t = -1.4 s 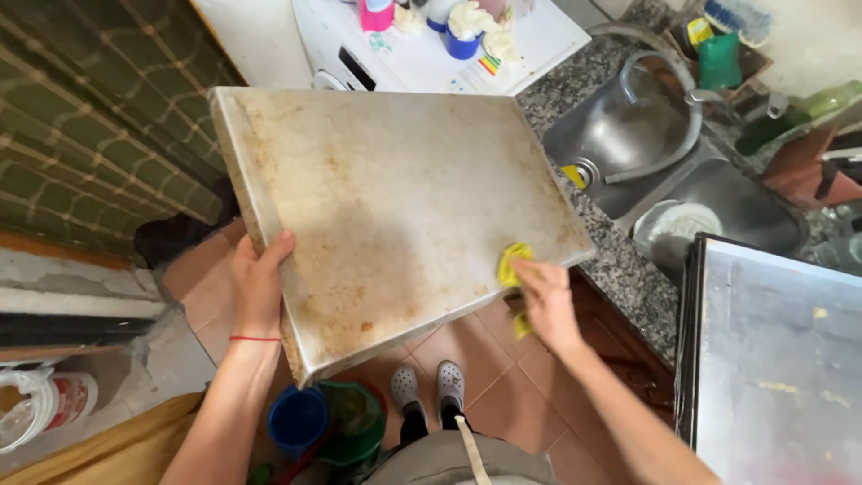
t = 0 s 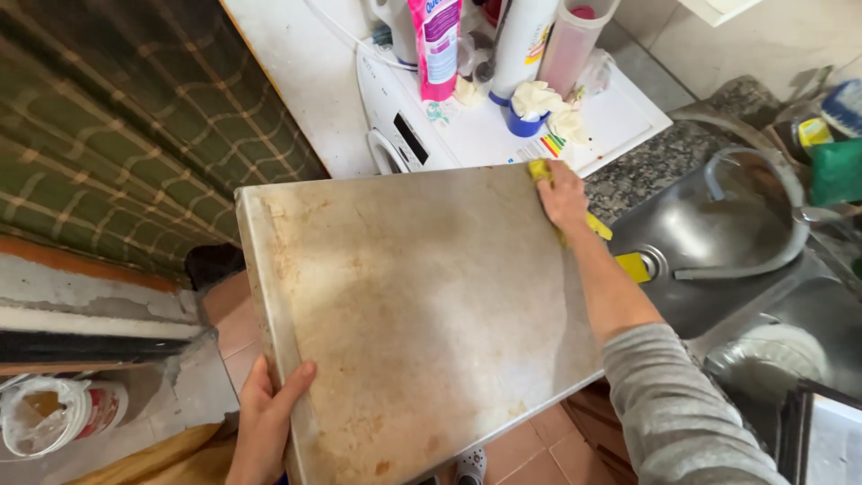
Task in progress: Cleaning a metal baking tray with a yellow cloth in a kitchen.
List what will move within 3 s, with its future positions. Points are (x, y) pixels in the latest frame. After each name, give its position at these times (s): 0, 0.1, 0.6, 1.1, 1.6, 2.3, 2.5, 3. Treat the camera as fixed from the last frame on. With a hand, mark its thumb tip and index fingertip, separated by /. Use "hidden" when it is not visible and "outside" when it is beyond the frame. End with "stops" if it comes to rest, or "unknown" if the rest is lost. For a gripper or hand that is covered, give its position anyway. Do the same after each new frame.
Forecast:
stained metal baking tray: (428, 313) (426, 309) (437, 320) (453, 329) (455, 341) (462, 344) (466, 343) (471, 347)
yellow cloth: (555, 193) (561, 189) (493, 201) (556, 206) (555, 211) (557, 216) (557, 215) (506, 215)
left hand: (309, 366)/(304, 353) (305, 368)/(299, 351) (309, 372)/(300, 341) (325, 382)/(319, 341) (327, 372)/(320, 339) (334, 375)/(326, 338) (338, 374)/(330, 338) (337, 380)/(328, 330)
right hand: (538, 180)/(544, 161) (548, 174)/(554, 159) (475, 200)/(468, 178) (535, 182)/(534, 171) (534, 196)/(535, 183) (526, 199)/(533, 188) (527, 198)/(533, 187) (459, 203)/(465, 180)

